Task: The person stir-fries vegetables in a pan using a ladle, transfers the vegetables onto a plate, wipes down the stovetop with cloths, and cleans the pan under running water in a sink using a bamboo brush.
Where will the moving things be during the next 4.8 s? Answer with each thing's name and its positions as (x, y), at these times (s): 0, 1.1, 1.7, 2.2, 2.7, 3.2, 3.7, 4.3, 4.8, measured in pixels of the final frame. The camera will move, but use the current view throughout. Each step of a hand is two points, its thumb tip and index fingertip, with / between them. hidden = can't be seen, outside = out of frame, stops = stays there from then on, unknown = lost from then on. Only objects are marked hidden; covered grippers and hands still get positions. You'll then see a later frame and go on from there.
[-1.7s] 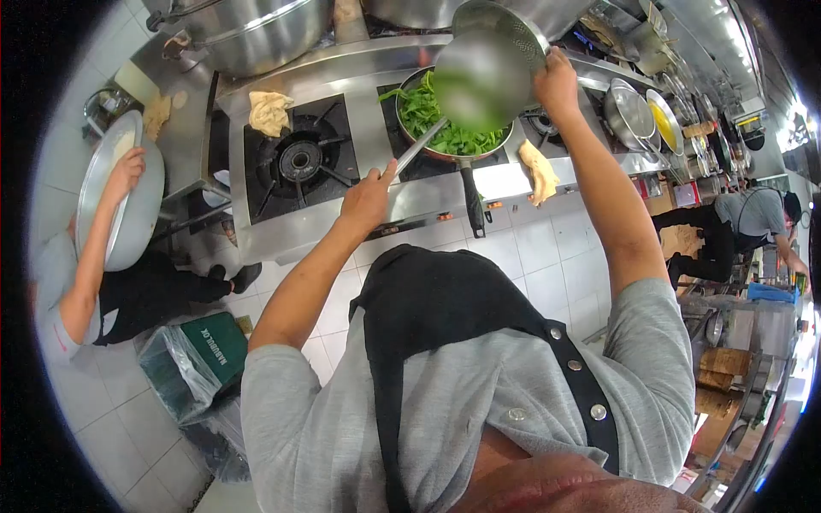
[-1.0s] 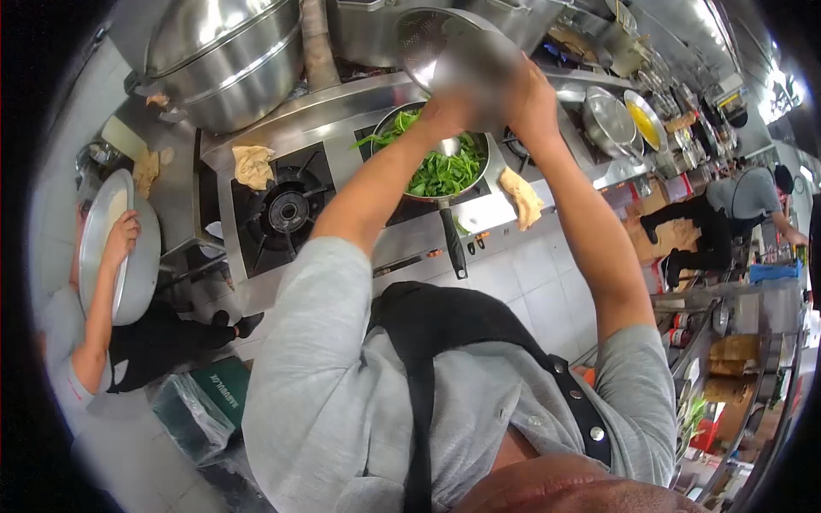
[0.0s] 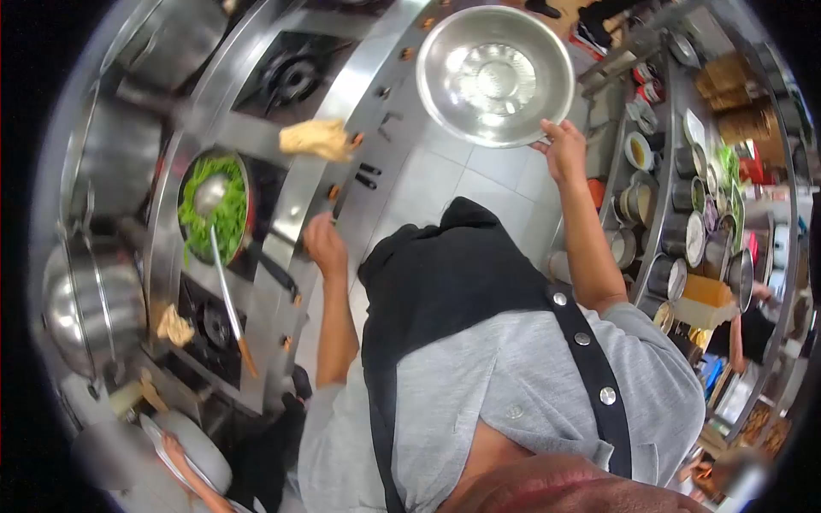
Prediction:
steel mixing bowl: (495, 76) (691, 44) hidden hidden hidden hidden hidden hidden hidden
long steel ladle with wooden handle: (221, 267) (221, 267) (221, 267) (221, 267) (221, 267) (216, 269) (196, 290) (208, 297) (203, 301)
red frying pan with black handle: (216, 208) (216, 208) (216, 208) (216, 208) (216, 208) (216, 208) (205, 226) stops
left hand: (329, 224)/(330, 211) (548, 32)/(541, 27) (513, 213)/(512, 222) (478, 311)/(479, 310) (372, 334)/(364, 329) (237, 325)/(215, 311) (217, 337)/(208, 327) (226, 346)/(217, 334) (223, 360)/(209, 342)
right hand: (542, 122)/(539, 118) (691, 68)/(691, 68) (657, 27)/(641, 20) (489, 229)/(483, 225) (316, 149)/(302, 142) (279, 216)/(286, 211) (257, 283)/(268, 285) stops

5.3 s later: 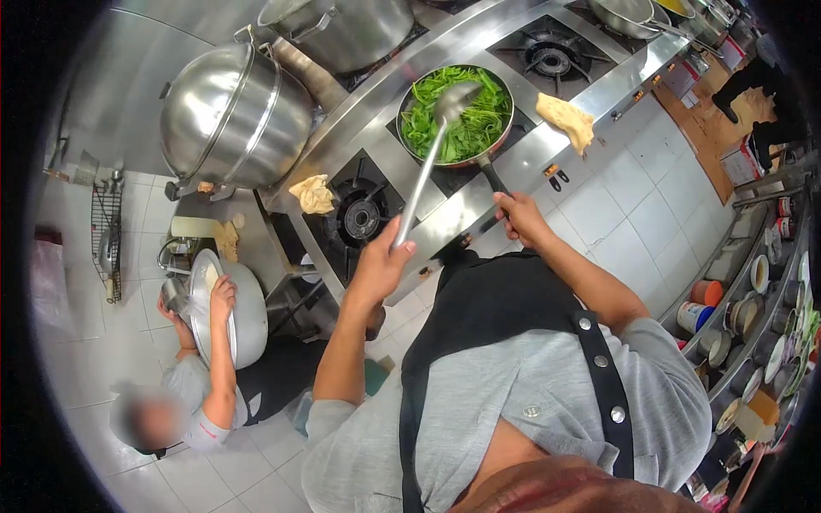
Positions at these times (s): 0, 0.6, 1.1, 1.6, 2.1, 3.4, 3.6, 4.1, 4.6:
long steel ladle with wooden handle: (425, 172) (418, 179) (408, 145) (408, 168) (404, 150) (402, 163) (438, 155) (432, 172) (448, 150)
left hand: (410, 240)/(400, 212) (401, 241)/(391, 209) (412, 193)/(401, 175) (387, 229)/(381, 195) (407, 199)/(395, 175) (412, 206)/(402, 186) (441, 188)/(432, 174) (419, 228)/(406, 202) (426, 195)/(422, 166)

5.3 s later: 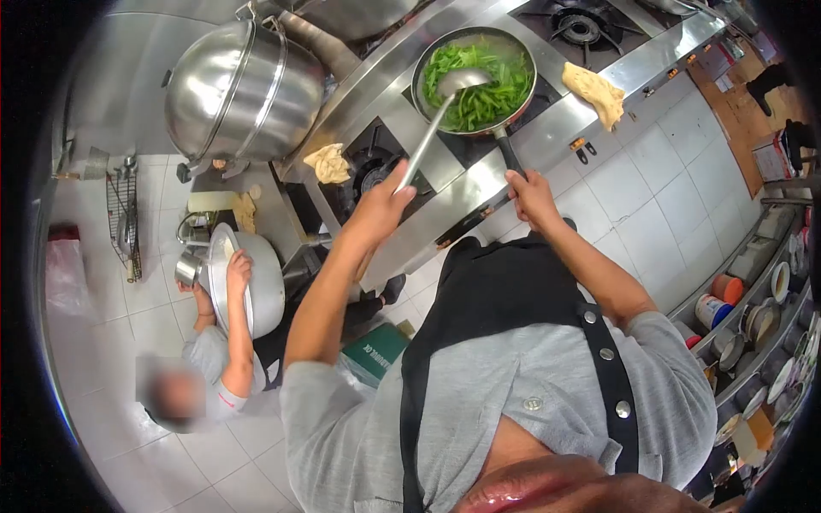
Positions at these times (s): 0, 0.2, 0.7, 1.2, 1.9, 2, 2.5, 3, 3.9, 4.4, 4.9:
long steel ladle with wooden handle: (425, 141) (427, 166) (444, 144) (430, 142) (445, 154) (437, 151) (452, 126) (418, 139) (455, 161) (428, 148) (442, 126)
red frying pan with black handle: (475, 82) (475, 82) (470, 85) (468, 87) (473, 85) (474, 84) (476, 84) (461, 100) (461, 100) (464, 89) (467, 89)
left hand: (411, 191)/(403, 165) (413, 216)/(408, 189) (433, 189)/(422, 168) (432, 178)/(426, 158) (427, 205)/(421, 181) (423, 203)/(417, 177) (439, 174)/(426, 144) (418, 196)/(404, 167) (442, 204)/(435, 183) (430, 187)/(421, 170) (455, 151)/(457, 151)
right hand: (509, 171)/(511, 176) (507, 172)/(510, 178) (508, 172)/(511, 179) (509, 170)/(512, 179) (508, 171)/(511, 182) (511, 170)/(514, 181) (510, 171)/(514, 180) (566, 214)/(544, 155) (554, 365)/(532, 340) (511, 166)/(511, 179) (506, 174)/(509, 184)

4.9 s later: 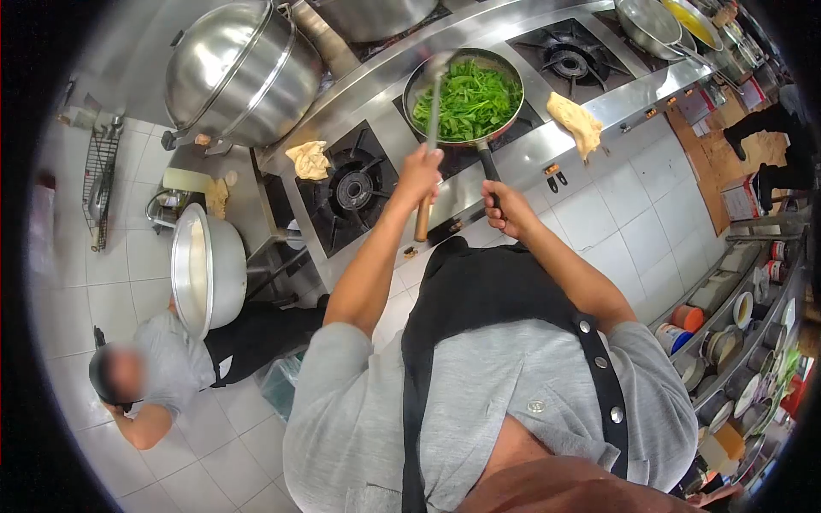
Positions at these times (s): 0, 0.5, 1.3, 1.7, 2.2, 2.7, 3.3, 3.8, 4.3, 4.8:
long steel ladle with wooden handle: (432, 131) (438, 155) (423, 126) (422, 148) (451, 130) (431, 143) (462, 112) (441, 157) (434, 155) (449, 130)
left hand: (442, 156)/(442, 157) (423, 200)/(420, 180) (389, 173)/(388, 142) (407, 192)/(400, 171) (441, 165)/(436, 152) (426, 187)/(415, 169) (452, 157)/(440, 132) (438, 199)/(424, 179) (435, 187)/(422, 169) (465, 154)/(446, 140)
right hand: (487, 183)/(488, 194) (485, 184)/(488, 195) (487, 182)/(492, 193) (483, 185)/(489, 194) (486, 184)/(489, 193) (484, 184)/(488, 192) (495, 181)/(499, 189) (499, 178)/(505, 189) (500, 176)/(505, 188) (510, 174)/(516, 185)

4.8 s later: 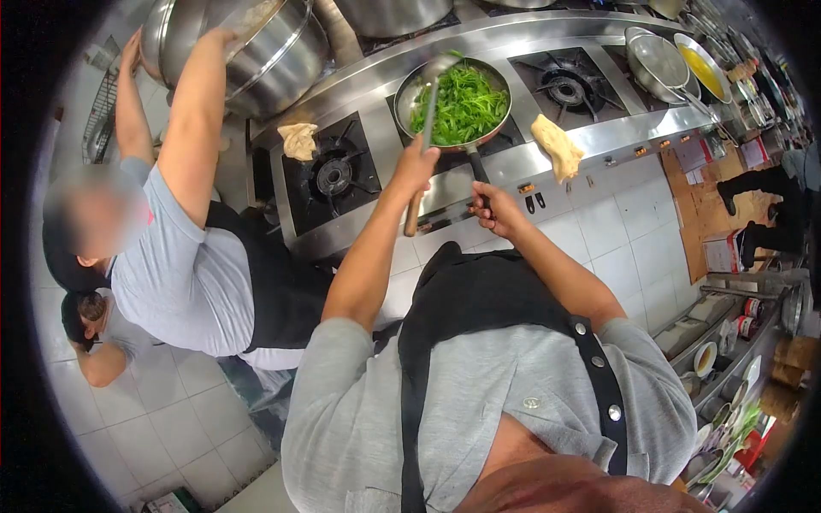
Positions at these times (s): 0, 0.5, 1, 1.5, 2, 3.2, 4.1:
long steel ladle with wooden handle: (426, 133) (437, 164) (412, 152) (408, 159) (424, 151) (435, 142) (440, 143)
left hand: (435, 159)/(422, 143) (423, 203)/(414, 187) (386, 205)/(385, 173) (397, 222)/(385, 195) (411, 203)/(402, 173) (430, 193)/(413, 173) (436, 185)/(422, 170)
right hand: (475, 184)/(479, 196) (477, 186)/(483, 199) (479, 183)/(484, 195) (495, 112)/(502, 107) (477, 185)/(487, 192) (491, 170)/(489, 190) (491, 171)/(492, 189)

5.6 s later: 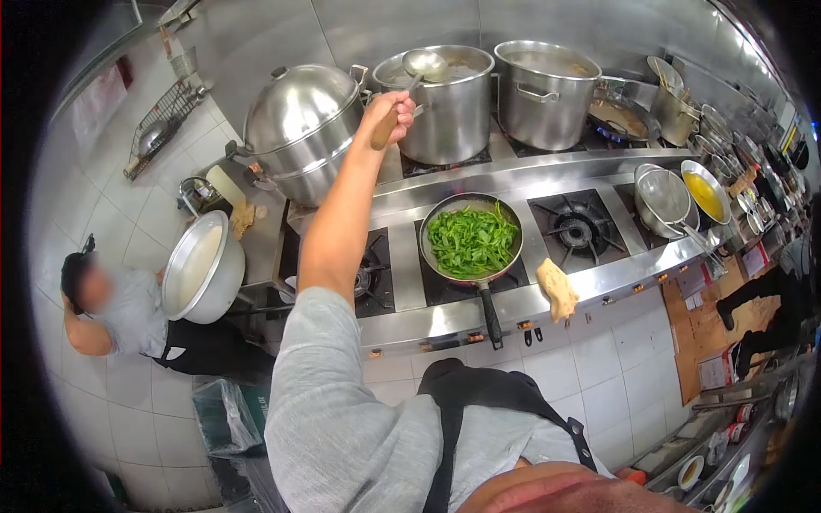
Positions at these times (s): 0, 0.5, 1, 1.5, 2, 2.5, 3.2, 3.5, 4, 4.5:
long steel ladle with wooden handle: (408, 90) (402, 215) (412, 270) (438, 265) (371, 288) (405, 276) (449, 296) (446, 296) (449, 270) (365, 300)
red frying pan with black handle: (471, 240) (471, 240) (471, 240) (472, 243) (468, 285) (471, 247) (477, 246) (474, 248) (475, 248) (471, 292)
left hand: (406, 91)/(408, 97) (377, 221)/(407, 225) (413, 287)/(418, 289) (434, 300)/(428, 285) (320, 331)/(344, 292) (373, 329)/(379, 288) (432, 328)/(426, 304) (432, 324)/(427, 303) (449, 309)/(440, 287) (311, 341)/(339, 300)
right hand: (551, 411)/(552, 417) (548, 416)/(550, 423) (542, 393)/(545, 394) (487, 309)/(479, 319) (495, 360)/(508, 372) (475, 322)/(482, 333) (484, 314)/(486, 328) (484, 313)/(485, 325) (488, 313)/(489, 324) (502, 364)/(515, 375)

